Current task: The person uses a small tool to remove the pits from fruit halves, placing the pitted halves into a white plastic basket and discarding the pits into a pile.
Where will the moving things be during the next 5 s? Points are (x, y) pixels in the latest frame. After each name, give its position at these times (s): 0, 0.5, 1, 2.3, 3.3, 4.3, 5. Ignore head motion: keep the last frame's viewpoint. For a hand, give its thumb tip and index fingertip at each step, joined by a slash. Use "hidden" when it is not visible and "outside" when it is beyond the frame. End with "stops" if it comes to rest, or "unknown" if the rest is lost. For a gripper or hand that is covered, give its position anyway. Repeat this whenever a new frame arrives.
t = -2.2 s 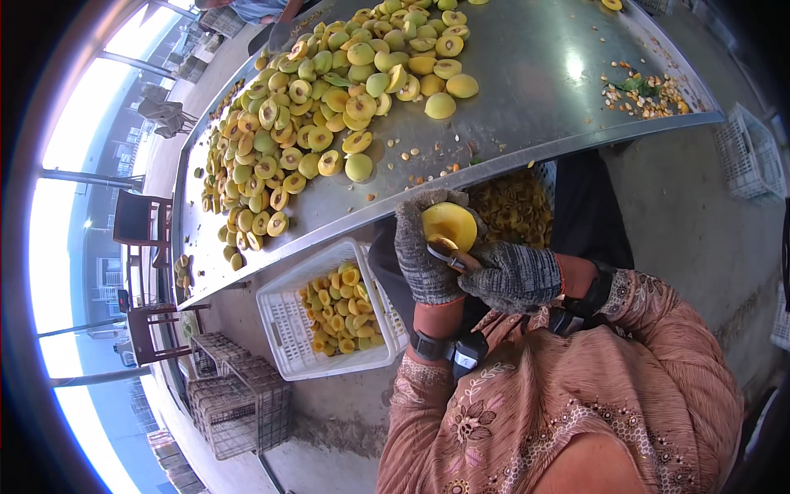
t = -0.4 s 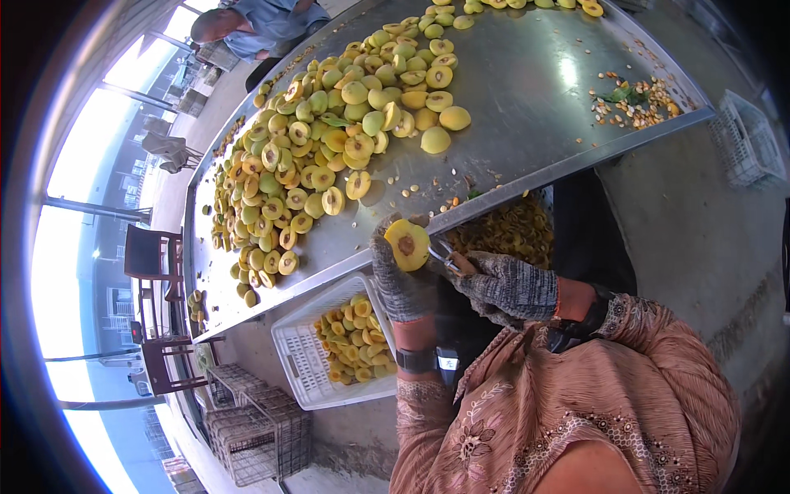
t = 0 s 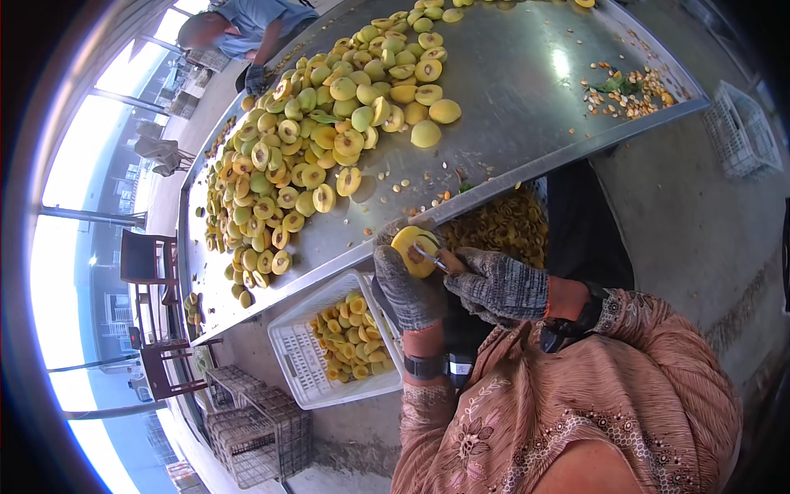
wooden-handled pitting tool: (442, 259) (451, 263) (459, 269) (506, 243) (441, 260) (453, 273) (449, 277)
yellow peach half: (416, 251) (430, 246) (441, 250) hidden hidden hidden hidden
yellow peach half: (323, 198) (323, 198) (323, 198) (325, 202) (397, 231) (427, 254) (430, 263)
left hand: (376, 252)/(401, 224) (415, 242)/(420, 229) (410, 245)/(434, 228) (329, 201)/(311, 194) (395, 236)/(376, 220) (411, 261)/(399, 254) (393, 248)/(423, 235)
right hand: (451, 283)/(450, 281) (467, 299)/(443, 279) (493, 285)/(479, 297) (514, 263)/(512, 260) (453, 287)/(453, 288) (467, 307)/(438, 288) (464, 311)/(435, 298)

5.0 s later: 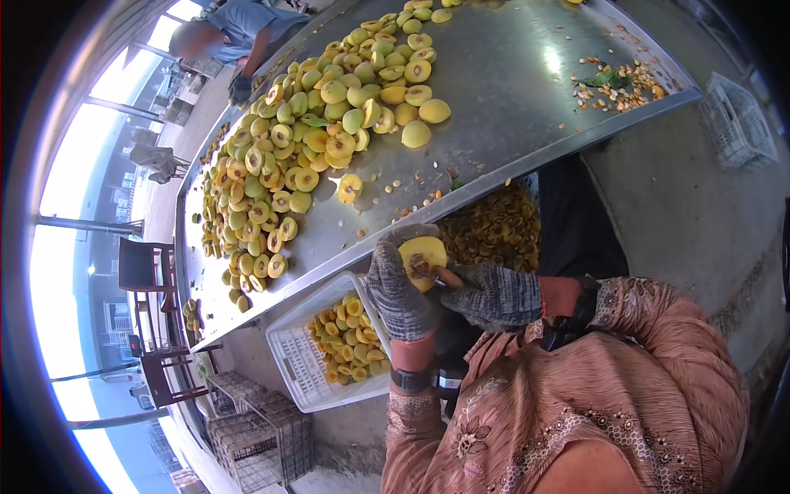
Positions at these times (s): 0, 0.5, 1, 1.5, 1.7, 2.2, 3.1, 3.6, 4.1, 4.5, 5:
wooden-handled pitting tool: (441, 274) (441, 282) (445, 289) (482, 278) (477, 258) (489, 242) (445, 232) (443, 253) (454, 268) (448, 275) (438, 270)
yellow peach half: (422, 262) (434, 255) (407, 253) hidden hidden hidden hidden hidden hidden hidden hidden
yellow peach half: (349, 188) (349, 188) (349, 188) (349, 188) (349, 188) (349, 188) (392, 216) (417, 241) (431, 258) (428, 263) (421, 255)
left hand: (384, 247)/(414, 233) (392, 242)/(425, 226) (359, 256)/(385, 231) (320, 277)/(301, 264) (431, 264)/(428, 237) (364, 228)/(352, 216) (374, 207)/(375, 194) (370, 236)/(402, 220) (402, 231)/(423, 237) (389, 237)/(420, 240) (385, 256)/(408, 226)
right hand: (457, 308)/(427, 295) (473, 278)/(478, 304) (469, 289)/(464, 311) (491, 280)/(494, 286) (495, 271)/(498, 285) (497, 260)/(501, 262) (458, 255)/(453, 257) (461, 275)/(441, 264) (463, 288)/(449, 274) (454, 297)/(438, 279) (456, 305)/(423, 287)

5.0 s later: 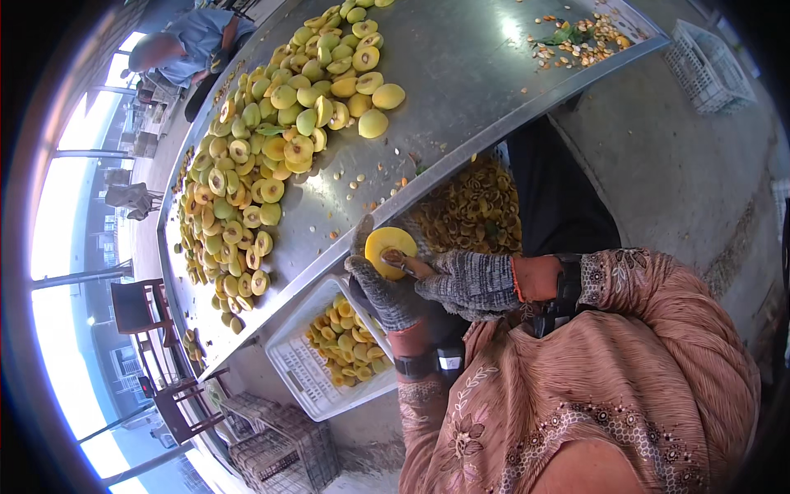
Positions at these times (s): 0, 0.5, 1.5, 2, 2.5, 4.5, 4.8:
wooden-handled pitting tool: (411, 264) (417, 274) (455, 260) (477, 219) (504, 207) (435, 267) (436, 263)
yellow peach half: (390, 252) (392, 258) (372, 264) hidden hidden hidden hidden
yellow peach half: (373, 123) (373, 123) (373, 123) (373, 123) (374, 131) (406, 256) (405, 260)
left hand: (350, 261)/(372, 224) (336, 253)/(375, 236) (320, 274)/(351, 246) (299, 211)/(272, 201) (367, 138)/(361, 129) (382, 242)/(388, 239) (399, 244)/(395, 225)
right hand: (436, 298)/(398, 285) (447, 305)/(425, 287) (475, 272)/(461, 259) (485, 234)/(479, 227) (510, 233)/(488, 216) (452, 294)/(424, 285) (476, 277)/(451, 272)

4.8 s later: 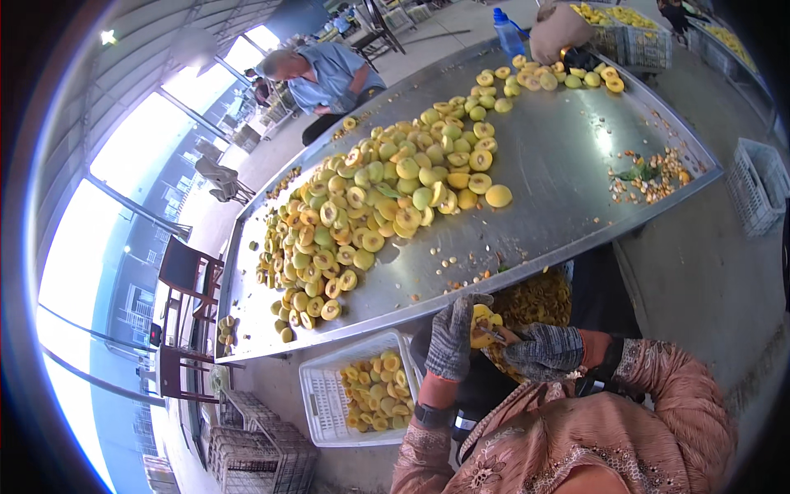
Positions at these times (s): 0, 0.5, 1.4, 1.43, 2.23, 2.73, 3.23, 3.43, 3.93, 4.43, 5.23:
wooden-handled pitting tool: (501, 335) (497, 331) (488, 352) (490, 352) (535, 317) (529, 311) (476, 314) (477, 321) (479, 333) (484, 341) (538, 319)
yellow peach half: (484, 324) (482, 315) (436, 313) (431, 317) hidden hidden hidden hidden hidden hidden hidden
yellow peach half: (409, 217) (409, 217) (409, 217) (409, 217) (410, 220) (412, 247) (446, 296) (460, 304) (471, 312) (485, 322) hidden
left hand: (482, 312)/(481, 299) (480, 296)/(480, 292) (416, 307)/(440, 297) (407, 308)/(429, 298) (409, 228)/(394, 211) (417, 240)/(408, 237) (419, 292)/(434, 279) (464, 309)/(445, 292) (454, 311)/(452, 301) (451, 299)/(475, 295) (376, 272)/(359, 263)
right hand: (526, 353)/(510, 344) (503, 342)/(499, 358) (507, 357)/(498, 363) (510, 362)/(502, 361) (536, 333)/(534, 329) (538, 325)/(530, 311) (485, 339)/(480, 327) (484, 358)/(477, 347) (495, 362)/(479, 353) (520, 346)/(498, 363) (540, 336)/(533, 328)

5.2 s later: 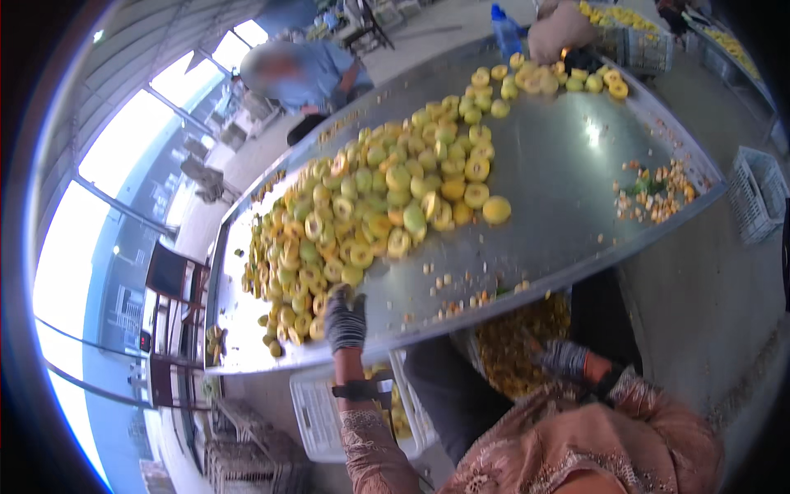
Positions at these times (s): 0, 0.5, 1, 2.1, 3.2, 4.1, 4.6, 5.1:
wooden-handled pitting tool: (535, 347) (537, 334) (536, 332) (484, 365) (490, 400) (521, 357) (524, 346) (493, 337)
yellow peach half: (399, 243) (410, 260) (402, 294) (466, 353) (489, 371) hidden hidden hidden
yellow peach half: hidden hidden hidden hidden hidden hidden (415, 255) (443, 318)
left hand: (364, 300)/(345, 290) (409, 259)/(399, 249) (390, 280)/(391, 282) (465, 357)/(446, 340) (466, 354)/(483, 346) (383, 284)/(355, 258) (412, 248)/(402, 238) (418, 308)/(441, 297)
right hand: (537, 365)/(529, 355) (538, 357)/(526, 340) (538, 356)/(531, 340) (495, 396)/(485, 397) (522, 399)/(517, 423) (524, 372)/(512, 361) (526, 356)/(516, 341) (501, 364)/(492, 363)

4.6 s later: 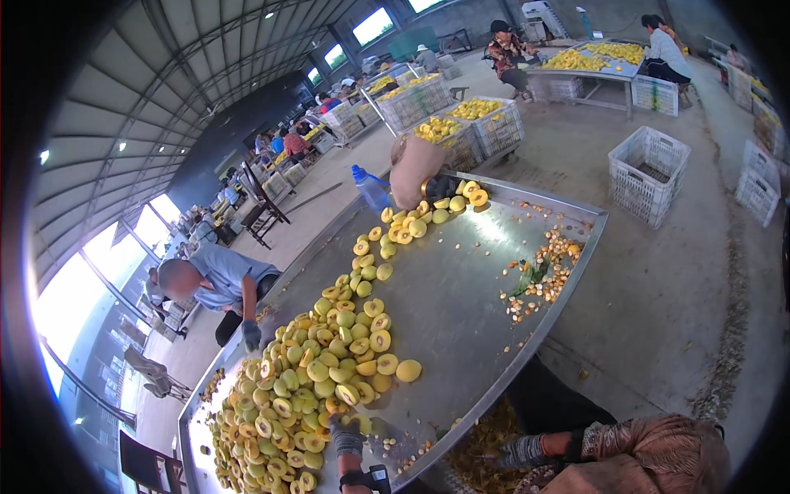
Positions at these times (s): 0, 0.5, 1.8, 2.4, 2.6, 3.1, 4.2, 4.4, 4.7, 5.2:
wooden-handled pitting tool: (489, 456) (438, 470) outside (483, 464) (483, 470) hidden (444, 490) (445, 492) outside outside
yellow peach half: (358, 424) (394, 470) (447, 491) hidden hidden hidden hidden hidden hidden hidden
yellow peach half: hidden (373, 440) (373, 440) (373, 440) (373, 440) (387, 439) outside outside outside outside
left hand: (352, 418)/(341, 413) (369, 470)/(385, 455) (438, 481)/(446, 471) outside outside (398, 429)/(384, 421) (400, 490)/(404, 476) (401, 491)/(412, 475) (400, 491)/(416, 474) (388, 487)/(411, 475)
right hand: (495, 462)/(481, 455) (454, 486)/(450, 488) outside (501, 474)/(485, 465) (499, 478)/(479, 470) (511, 464)/(493, 458) outside outside outside outside

